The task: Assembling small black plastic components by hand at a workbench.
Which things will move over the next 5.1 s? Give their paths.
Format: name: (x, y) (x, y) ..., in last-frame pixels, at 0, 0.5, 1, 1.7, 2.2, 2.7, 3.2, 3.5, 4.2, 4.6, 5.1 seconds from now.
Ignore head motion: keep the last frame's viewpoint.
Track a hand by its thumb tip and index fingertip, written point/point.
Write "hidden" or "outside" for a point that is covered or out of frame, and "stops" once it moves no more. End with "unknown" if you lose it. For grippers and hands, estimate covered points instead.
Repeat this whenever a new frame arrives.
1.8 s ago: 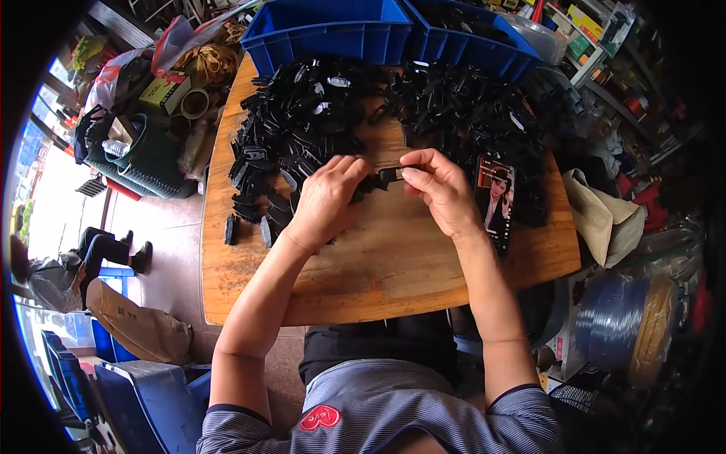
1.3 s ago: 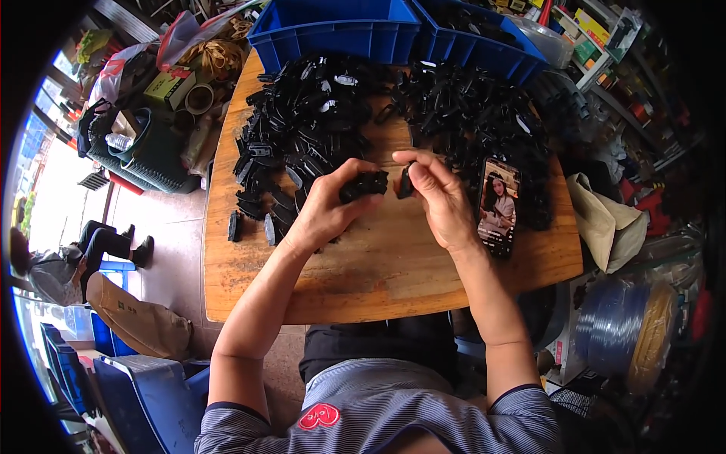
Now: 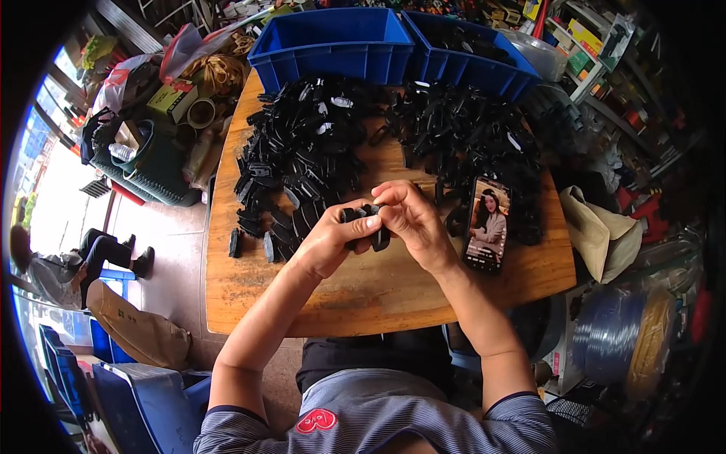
bunch of black plastic clips: (356, 217) (426, 93) hidden hidden hidden hidden hidden hidden hidden hidden hidden
black plastic clip frame: hidden hidden hidden hidden hidden hidden (424, 197) (421, 192) (419, 180) (406, 193) (386, 213)
left hand: (381, 219)/(384, 217) (441, 73)/(439, 79) (393, 84)/(388, 80) (353, 107)/(343, 91) (415, 78)/(411, 79) (400, 106)/(396, 106) (348, 163)/(356, 155) (349, 183)/(355, 177) (363, 186)/(384, 172) (372, 187)/(384, 173) (370, 228)/(367, 205)
right hand: (385, 209)/(380, 200) (429, 184)/(423, 171) (406, 200)/(397, 191) (397, 198)/(393, 194) (392, 215)/(388, 210) (394, 205)/(391, 200) (460, 161)/(458, 154) (417, 202)/(421, 193) (402, 195)/(407, 172) (389, 216)/(390, 204) (399, 205)/(398, 199)

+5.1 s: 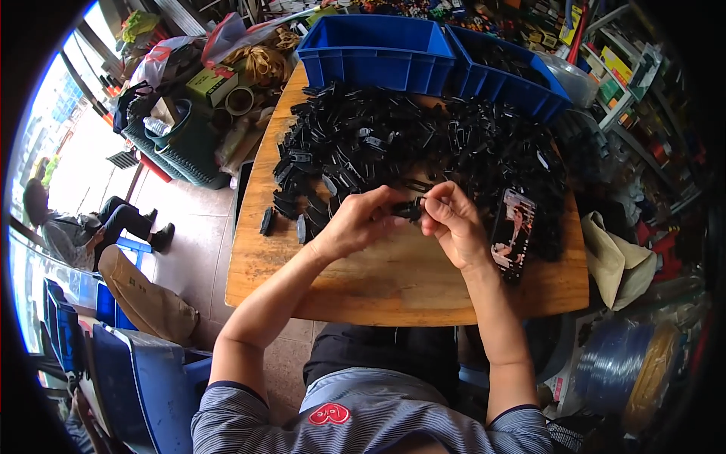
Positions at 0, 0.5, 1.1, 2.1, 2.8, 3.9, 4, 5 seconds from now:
bunch of black plastic clips: (404, 210) (397, 210) (406, 203) (390, 194) (390, 193) (360, 161) (362, 164) (405, 226)
left hand: (400, 224)/(399, 202) (393, 226)/(391, 201) (415, 214)/(419, 203) (388, 198)/(390, 182) (407, 200)/(412, 183) (388, 181)/(391, 158) (384, 179)/(387, 153) (395, 227)/(404, 211)
right hand: (430, 203)/(430, 199) (424, 204)/(422, 205) (421, 207)/(412, 185) (438, 186)/(438, 189) (431, 193)/(427, 182) (455, 192)/(463, 182) (455, 200)/(463, 189) (460, 173)/(441, 171)

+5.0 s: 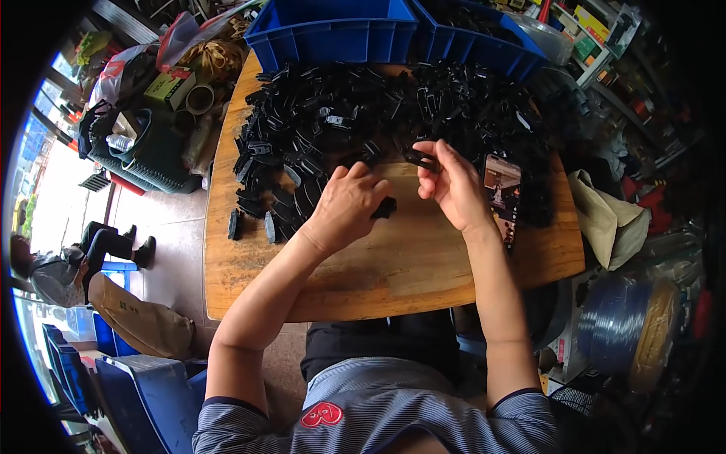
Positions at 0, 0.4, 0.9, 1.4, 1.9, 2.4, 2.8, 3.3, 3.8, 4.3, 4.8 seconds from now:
bunch of black plastic clips: (383, 207) (373, 180) (370, 185) (369, 172) outside hidden hidden hidden hidden hidden hidden
black plastic clip frame: (421, 159) (415, 172) (406, 194) hidden hidden hidden hidden hidden hidden hidden hidden
black plastic clip frame: hidden hidden hidden hidden hidden (416, 172) (405, 175) (398, 181) (405, 182) (401, 185) (400, 199)
left hand: (373, 210)/(381, 191) (385, 190)/(387, 162) (383, 197)/(383, 173) (392, 184)/(393, 169) outside (353, 132)/(349, 128) (382, 187)/(382, 169) (382, 196)/(381, 167) (385, 193)/(377, 172) (384, 191)/(378, 169) (376, 203)/(376, 178)
right hand: (439, 144)/(418, 144) (428, 165)/(425, 155) (413, 178)/(407, 182) (406, 159)/(411, 143) (400, 189)/(399, 169) (416, 178)/(416, 164) (394, 178)/(398, 166) (399, 172)/(394, 172) (411, 174)/(401, 171) (415, 174)/(405, 171) (406, 179)/(392, 179)

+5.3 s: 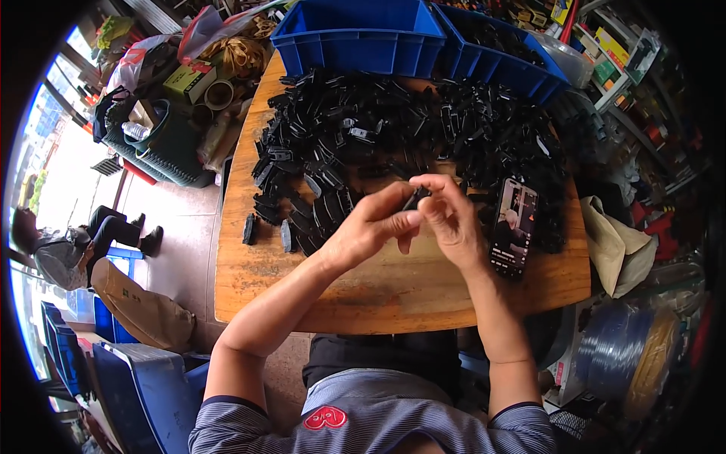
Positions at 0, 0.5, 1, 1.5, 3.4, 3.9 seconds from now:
bunch of black plastic clips: (413, 201) (397, 194) (383, 189) (393, 199) (392, 211) (354, 156)
black plastic clip frame: hidden hidden (388, 273) (388, 273) (425, 220) hidden
left hand: (421, 214)/(424, 206) (370, 185)/(371, 167) (412, 202)/(412, 191) (398, 202)/(394, 192) (410, 224)/(409, 200) (379, 167)/(382, 150)
right hand: (425, 202)/(414, 182) (444, 201)/(447, 191) (419, 198)/(429, 191) (417, 248)/(426, 235) (430, 204)/(422, 202) (435, 159)/(443, 142)

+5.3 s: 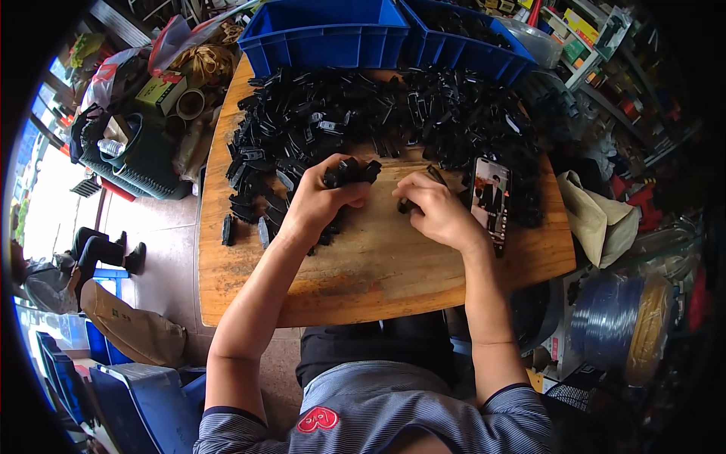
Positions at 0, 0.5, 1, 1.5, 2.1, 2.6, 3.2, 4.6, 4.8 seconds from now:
bunch of black plastic clips: (351, 174) (363, 182) (363, 183) (355, 186) (321, 157) (419, 83) hidden hidden hidden
black plastic clip frame: (406, 205) (407, 178) (409, 174) (395, 202) hidden hidden hidden hidden hidden
black plastic clip frame: hidden hidden hidden (447, 178) (444, 167) (389, 207) (389, 199) (401, 192) (400, 180)
left hand: (367, 187)/(366, 169) (380, 199)/(378, 177) (380, 204)/(379, 179) (370, 205)/(371, 181) (350, 169)/(346, 154) (421, 57)/(428, 68) (319, 195)/(308, 126) (366, 207)/(372, 203) (364, 203)/(372, 194)
right hand: (409, 210)/(400, 199) (412, 168)/(396, 164) (420, 173)/(417, 158) (401, 186)/(389, 187) (438, 169)/(444, 156) (395, 213)/(395, 206) (391, 201)/(395, 193) (398, 197)/(403, 184) (394, 183)/(396, 175)

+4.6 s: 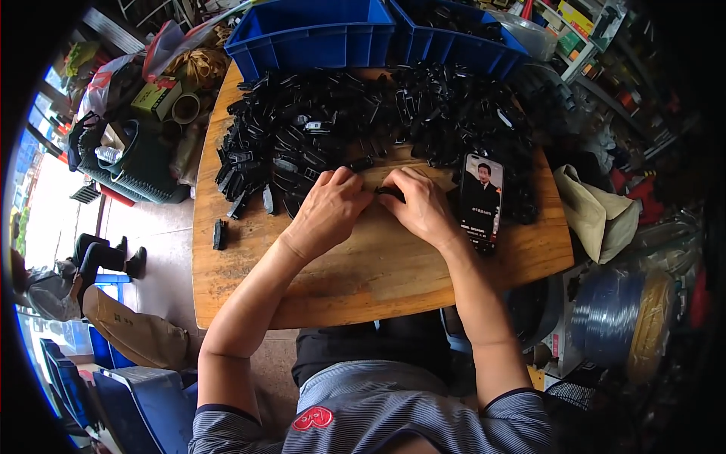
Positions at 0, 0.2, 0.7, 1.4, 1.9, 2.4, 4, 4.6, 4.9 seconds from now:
black plastic clip frame: (389, 192) (387, 180) (376, 190) (375, 212) hidden hidden hidden hidden hidden
bunch of black plastic clips: hidden (367, 199) (362, 187) (355, 198) (346, 173) (310, 185) (335, 191) (329, 197) (352, 221)
black plastic clip frame: hidden hidden hidden hidden hidden hidden hidden (397, 185) (378, 169)
left hand: (354, 208)/(360, 204) (351, 204)/(359, 195) (353, 199)/(355, 165) (353, 210)/(352, 188) (340, 173)/(357, 175) (335, 178)/(350, 190) (361, 202)/(359, 184) (334, 205)/(330, 189) (345, 225)/(349, 206)
right hand: (386, 197)/(391, 184) (381, 184)/(383, 175) (384, 182)/(368, 173) (376, 191)/(366, 193) (358, 166)/(352, 158) (357, 207)/(346, 196) (364, 177)/(354, 168) (388, 187)/(391, 173) (384, 171)/(379, 161)

